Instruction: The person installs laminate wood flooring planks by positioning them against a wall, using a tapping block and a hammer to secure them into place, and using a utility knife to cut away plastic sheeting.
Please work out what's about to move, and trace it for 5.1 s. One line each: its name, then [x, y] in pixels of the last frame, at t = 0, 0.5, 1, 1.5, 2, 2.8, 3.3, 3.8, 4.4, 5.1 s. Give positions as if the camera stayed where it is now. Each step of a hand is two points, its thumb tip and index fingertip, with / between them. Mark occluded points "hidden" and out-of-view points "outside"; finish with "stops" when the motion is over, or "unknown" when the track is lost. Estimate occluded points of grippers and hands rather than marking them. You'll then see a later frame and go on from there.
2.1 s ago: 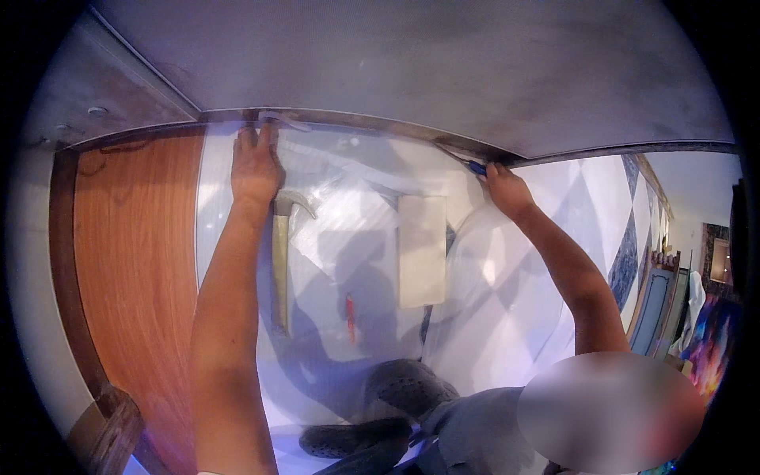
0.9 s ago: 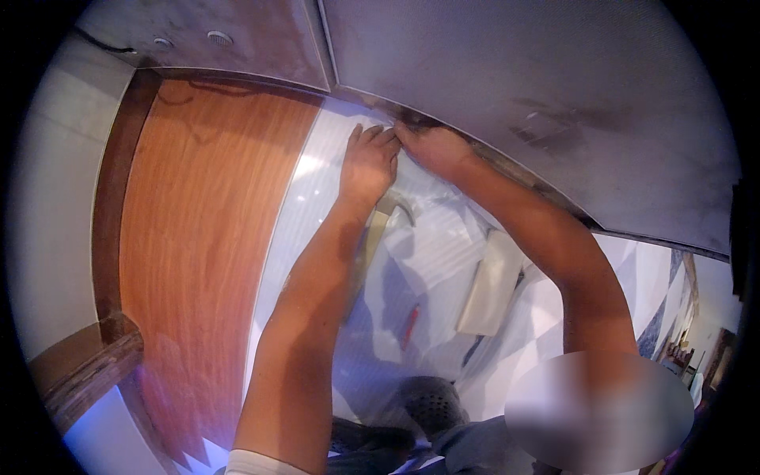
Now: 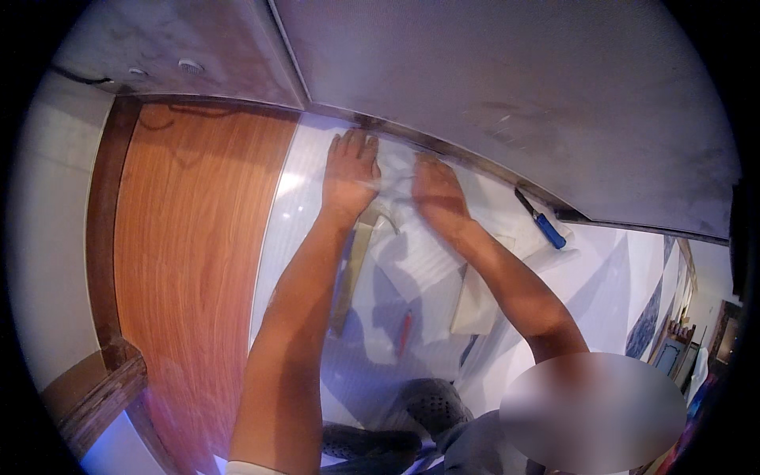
blue-handled utility knife: [541, 221] [541, 221] [541, 221] [541, 221] [541, 221] [541, 221] [541, 221] [532, 213] [550, 281] [557, 283]
strip of translucent plastic sheeting: [406, 178] [419, 182] [434, 181] [448, 235] [430, 274] [410, 276] [412, 280] [411, 272] [412, 277] [426, 279]
white tapping block: [477, 291] [477, 291] [477, 291] [477, 291] [477, 291] [473, 275] [540, 324] [535, 330] stops
left hand: [372, 164]/[373, 139] [365, 155]/[348, 129] [375, 169]/[374, 163] [432, 244]/[430, 239] [428, 288]/[423, 274] [404, 282]/[406, 273] [402, 274]/[405, 262] [398, 274]/[402, 261] [397, 270]/[401, 255] [410, 273]/[414, 259]
right hand: [412, 187]/[409, 166] [427, 191]/[426, 179] [440, 188]/[440, 180] [459, 248]/[461, 242] [440, 286]/[433, 282] [456, 292]/[492, 260] [514, 334]/[552, 307] [535, 229]/[542, 210] [541, 290]/[553, 274] [496, 252]/[501, 232]

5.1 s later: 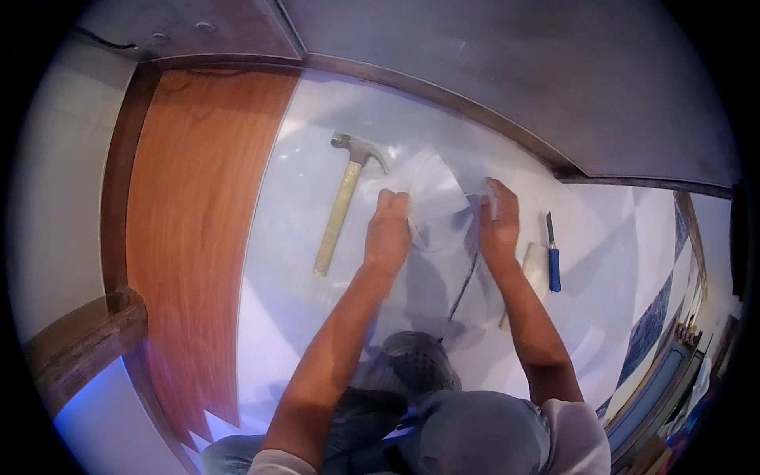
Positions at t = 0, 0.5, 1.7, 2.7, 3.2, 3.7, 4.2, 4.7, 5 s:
strip of translucent plastic sheeting: [414, 223] [397, 185] [398, 243] hidden hidden hidden hidden hidden hidden
claw hammer with pale handle: [343, 198] [343, 198] [343, 198] [343, 198] [343, 198] [343, 198] [365, 182] [444, 186] [401, 286]
left hand: [399, 216]/[403, 202] [405, 213]/[407, 199] [391, 247]/[385, 232] [240, 394]/[245, 366] [312, 442]/[315, 437] [379, 446]/[381, 441] outside/[366, 467] [324, 435]/[324, 428] [285, 447]/[275, 448]
right hand: [485, 199]/[492, 180] [379, 155]/[378, 144] [386, 278]/[385, 226] unknown

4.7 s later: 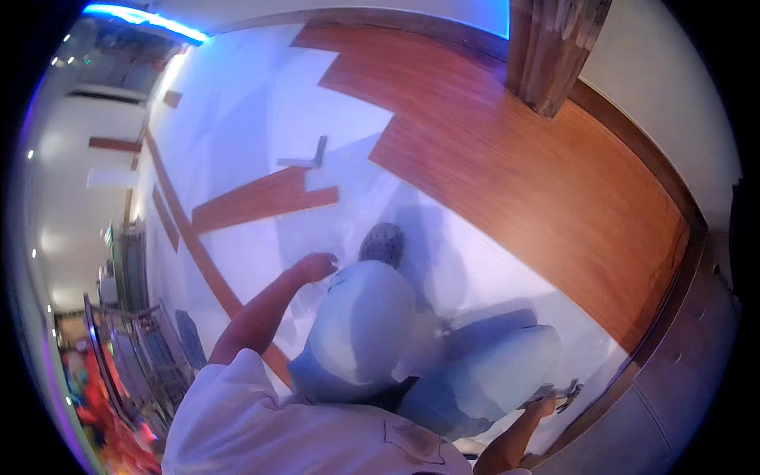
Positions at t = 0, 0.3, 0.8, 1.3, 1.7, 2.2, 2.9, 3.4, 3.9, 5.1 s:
white tapping block: [474, 446] [474, 446] [474, 446] [474, 446] [474, 446] [474, 446] [474, 447] [534, 377] [398, 198] [336, 163]
claw hammer with pale handle: [552, 400] [519, 391] [499, 383] [503, 399] [452, 452] [445, 448] [451, 453] [500, 412] [402, 216] [433, 195]
metal try square: [312, 160] [312, 160] [288, 181] [287, 185] [294, 217] [297, 216] [310, 212] [287, 233] stops
left hand: [333, 269]/[335, 264] [292, 203]/[288, 188] [280, 183]/[277, 178] [281, 179]/[278, 169] [290, 196]/[285, 188] [288, 194]/[292, 197] [323, 218]/[326, 203] [417, 222]/[422, 209] [392, 191]/[399, 178] [329, 185]/[308, 179]
right hand: [555, 386]/[550, 387] [517, 378]/[510, 390] [503, 371]/[498, 383] [509, 388]/[508, 395] [450, 449]/[459, 456] [455, 439]/[452, 453] [461, 444]/[449, 451] [500, 411]/[516, 413] [438, 243]/[440, 224] [450, 217]/[462, 208]

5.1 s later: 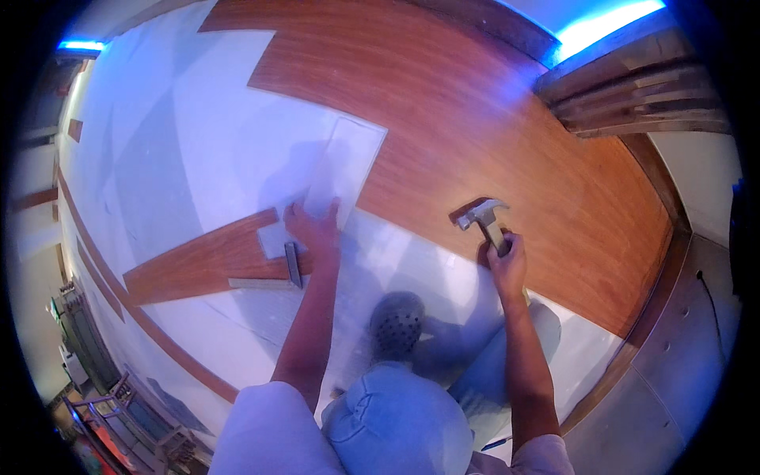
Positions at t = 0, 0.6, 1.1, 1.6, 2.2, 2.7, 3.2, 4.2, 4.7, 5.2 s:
white tapping block: [342, 172] [352, 158] [341, 179] [343, 170] [342, 169] [342, 170] [337, 168] stops
claw hammer with pale handle: [500, 243] [501, 241] [405, 204] [275, 178] [279, 172] [272, 167] [269, 177] [282, 171] stops
left hand: [332, 202]/[300, 195] [357, 189]/[335, 158] [374, 223]/[366, 188] [291, 163]/[283, 163] [291, 159]/[280, 153] [288, 159]/[279, 156] [280, 155]/[268, 154] [317, 121]/[299, 105] stops
right hand: [493, 247]/[506, 237] [494, 243]/[507, 235] [394, 223]/[409, 198] [369, 196]/[362, 171] [368, 196]/[361, 171] [369, 195]/[362, 172] [359, 200]/[354, 174] [481, 158]/[483, 126] [485, 143]/[490, 110] [496, 143]/[510, 114]

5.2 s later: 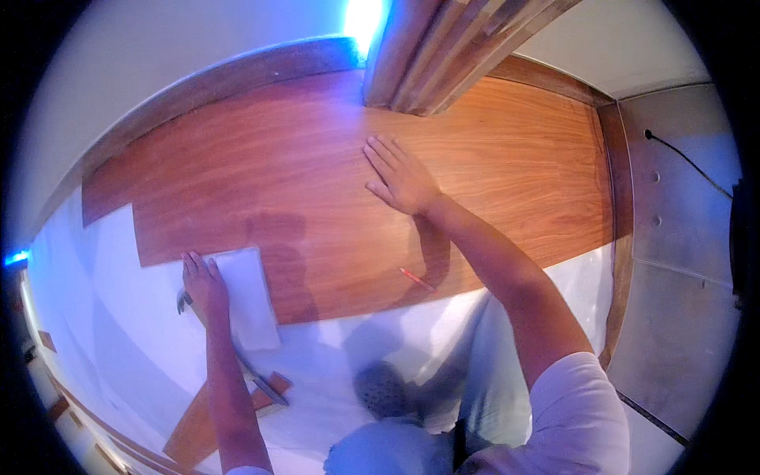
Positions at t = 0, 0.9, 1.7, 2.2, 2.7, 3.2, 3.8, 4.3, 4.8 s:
claw hammer with pale handle: [214, 328] hidden hidden hidden hidden [227, 336] stops
red pencil: [416, 279] [416, 279] [416, 279] [416, 279] [416, 279] [416, 279] [416, 279] [419, 268] [537, 238]
left hand: [210, 261]/[191, 253] [191, 265]/[180, 255] [518, 164]/[514, 135] [518, 172]/[515, 154] [522, 185]/[524, 175] [536, 177]/[536, 153] [478, 329]/[459, 314] [455, 350]/[420, 342] [448, 336]/[417, 327]
right hand: [367, 183]/[364, 144] [524, 210]/[544, 200] [515, 221]/[528, 205] [530, 209]/[535, 196] [578, 157]/[589, 146] [565, 180]/[574, 165] [530, 238]/[531, 222] [423, 265]/[426, 254] [521, 248]/[528, 238]

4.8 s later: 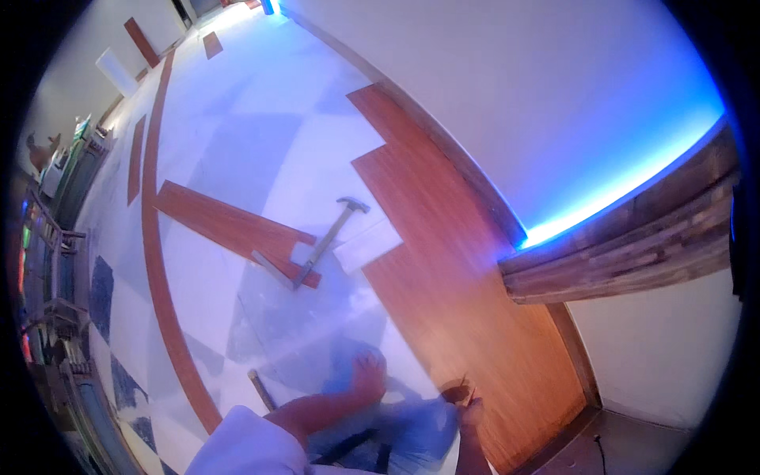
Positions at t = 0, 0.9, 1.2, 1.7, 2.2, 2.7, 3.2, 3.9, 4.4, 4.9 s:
red pencil: [471, 397] hidden hidden hidden hidden hidden hidden [432, 419] [419, 434] hidden
long laminate plank: [170, 327] [170, 327] [170, 327] [170, 327] [170, 327] [174, 337] [161, 352] [162, 372] [165, 375] [167, 370]
left hand: [377, 381]/[373, 357] [379, 405]/[378, 389] [387, 418]/[384, 406] [259, 399]/[261, 398] [243, 425]/[248, 423] [232, 426]/[236, 422] [209, 443]/[208, 437] [207, 453]/[205, 442] [214, 445]/[210, 430] [210, 434]/[214, 430]
right hand: [456, 400]/[465, 401] [436, 460]/[437, 459] [447, 446]/[447, 445] [470, 440]/[470, 439] [490, 420]/[488, 420] [416, 418]/[416, 420] [464, 421]/[464, 419] [437, 411]/[438, 405] [423, 416]/[423, 417] [428, 414]/[435, 413]

